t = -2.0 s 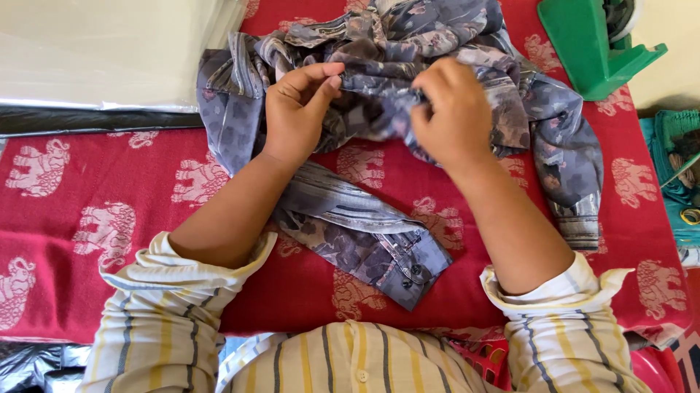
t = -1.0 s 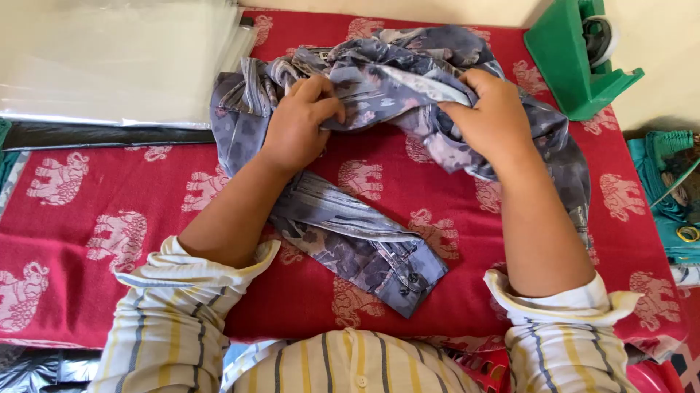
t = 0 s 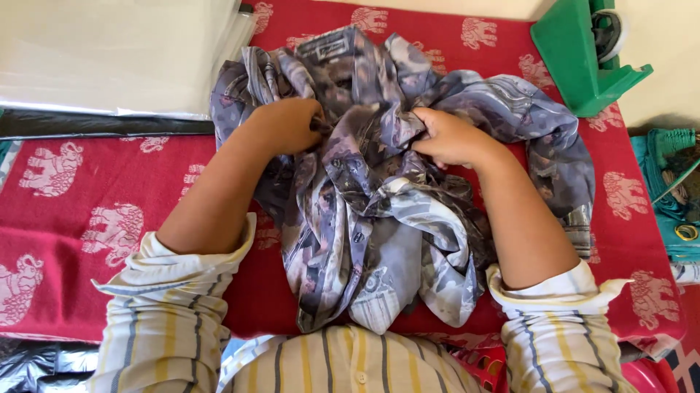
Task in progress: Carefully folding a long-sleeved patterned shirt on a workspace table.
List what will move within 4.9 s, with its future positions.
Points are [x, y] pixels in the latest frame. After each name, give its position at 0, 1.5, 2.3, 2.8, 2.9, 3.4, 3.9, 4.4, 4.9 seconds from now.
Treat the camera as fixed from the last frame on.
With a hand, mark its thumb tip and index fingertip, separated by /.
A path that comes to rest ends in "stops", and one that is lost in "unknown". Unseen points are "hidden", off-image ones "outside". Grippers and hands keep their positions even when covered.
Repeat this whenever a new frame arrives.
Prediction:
purple-grey patterned long-sleeved shirt: [377, 164] [375, 120] stops
left hand: [321, 135]/[320, 115] [323, 137]/[292, 130] [344, 152]/[342, 145] [354, 160]/[351, 151] [352, 161]/[349, 157] [358, 150]/[363, 143] [362, 139]/[365, 130] [370, 135]/[370, 128] [365, 138]/[362, 131]
right hand: [411, 146]/[403, 121] [438, 177]/[441, 177] [383, 150]/[387, 142] [376, 154]/[369, 150] [392, 125]/[391, 126] [371, 150]/[377, 148] [384, 130]/[378, 133] [371, 140]/[375, 131] [371, 144]/[376, 136]

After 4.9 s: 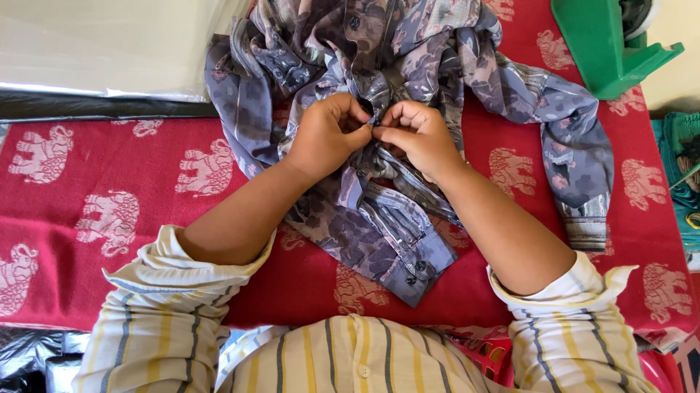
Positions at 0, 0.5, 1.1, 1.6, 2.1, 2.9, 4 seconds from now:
left hand: [370, 127]/[367, 119] [360, 101]/[369, 99] [342, 95]/[331, 68] [346, 126]/[344, 120] [369, 125]/[367, 120] [368, 118]/[369, 112] [367, 121]/[362, 114]
right hand: [375, 133]/[381, 125] [380, 125]/[385, 120] [379, 125]/[383, 123] [386, 127]/[385, 126] [385, 118]/[386, 112] [389, 120]/[380, 114] [383, 121]/[380, 112]

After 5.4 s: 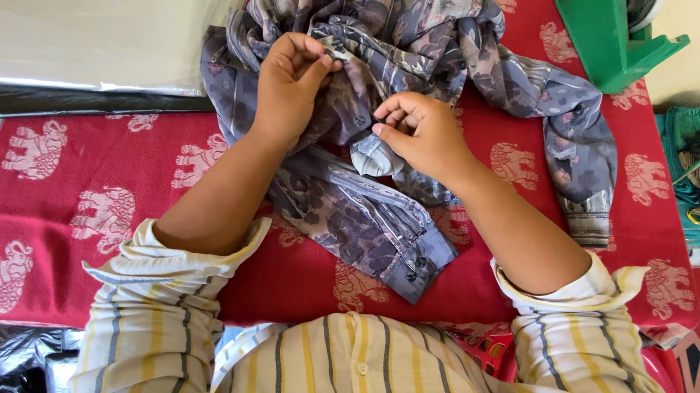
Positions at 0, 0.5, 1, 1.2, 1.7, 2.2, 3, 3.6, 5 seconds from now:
left hand: [328, 57]/[321, 51] [350, 102]/[348, 40] [342, 86]/[339, 29] [336, 73]/[337, 22] [343, 72]/[330, 17] [349, 91]/[341, 36] [352, 123]/[347, 115] [364, 115]/[362, 113] [366, 110]/[364, 107]
right hand: [376, 129]/[376, 118] [380, 117]/[383, 107] [367, 131]/[373, 125] [381, 118]/[378, 120] [381, 172]/[363, 136] [404, 128]/[412, 143] [382, 119]/[379, 108] [383, 109]/[383, 102] [384, 107]/[377, 106]

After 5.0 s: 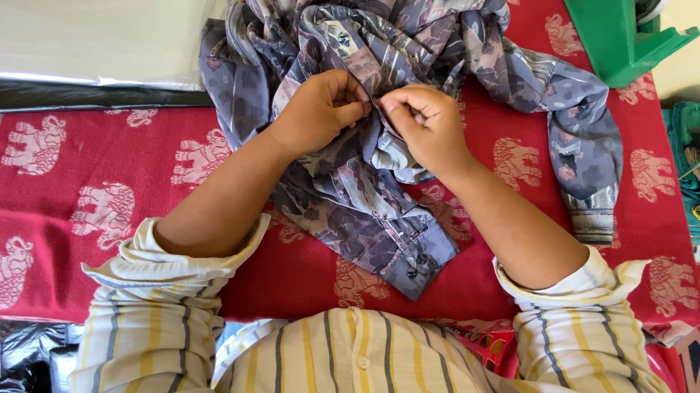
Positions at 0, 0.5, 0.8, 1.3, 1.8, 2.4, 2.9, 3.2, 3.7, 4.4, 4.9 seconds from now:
purple-grey patterned long-sleeved shirt: [376, 105] [378, 103] [377, 103] [373, 103] [374, 100] [381, 124] [356, 131] [333, 153] [347, 166] [349, 139] [360, 148]
left hand: [367, 107]/[366, 104] [376, 107]/[356, 110] [376, 105]/[364, 105] [345, 54]/[334, 47] [337, 51]/[316, 37] [350, 154]/[372, 115] [292, 75]/[286, 28] [257, 11]/[277, 58] [341, 108]/[322, 93] [222, 33]/[294, 39] [292, 47]/outside
right hand: [386, 104]/[378, 102] [377, 114]/[379, 106] [385, 108]/[384, 104] [384, 126]/[390, 98] [402, 140]/[392, 143] [442, 80]/[491, 33] [396, 110]/[397, 85] [371, 246]/[345, 232] [384, 150]/[381, 114] [419, 125]/[419, 68] [450, 73]/[431, 35]

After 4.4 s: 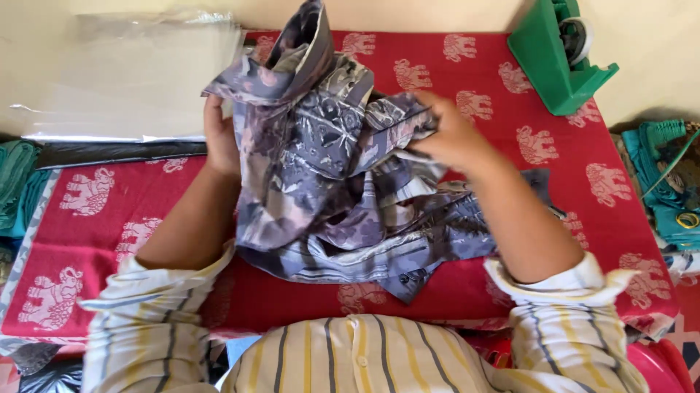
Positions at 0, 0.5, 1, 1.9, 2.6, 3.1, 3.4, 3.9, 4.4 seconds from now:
purple-grey patterned long-sleeved shirt: [339, 169] [350, 176] [354, 179] [354, 198] [324, 143] [322, 143] [309, 145] [297, 142] [337, 174]
left hand: [219, 88]/[284, 85] [282, 93]/[253, 54] [265, 110]/[266, 113] [284, 132]/[274, 125] [249, 39]/[237, 15] [286, 249]/[317, 240] [151, 150]/[184, 164] [148, 154]/[173, 147] [171, 232]/[211, 228]
right hand: [403, 152]/[398, 100] [424, 104]/[402, 73] [473, 132]/[460, 112] [436, 210]/[437, 181] [463, 81]/[487, 20] [455, 254]/[448, 224] [398, 177]/[388, 157] [452, 75]/[452, 65] [533, 234]/[508, 234]

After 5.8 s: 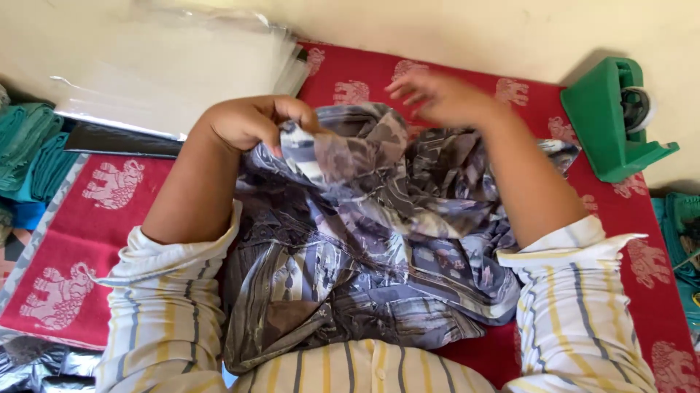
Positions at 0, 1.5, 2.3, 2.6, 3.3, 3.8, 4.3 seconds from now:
purple-grey patterned long-sleeved shirt: [366, 229] [367, 204] [389, 200] [384, 203] [383, 190] [379, 179] [366, 194]
left hand: [277, 154]/[314, 135] [258, 81]/[265, 62] [313, 42]/[308, 31] [342, 73]/[329, 51] [345, 74]/[333, 72] [314, 65]/[317, 8] [287, 291]/[317, 231]
right hand: [415, 122]/[390, 93] [460, 104]/[463, 85] [553, 155]/[566, 111] [530, 159]/[530, 148] [499, 136]/[524, 91] [560, 104]/[582, 84] [519, 218]/[523, 212]

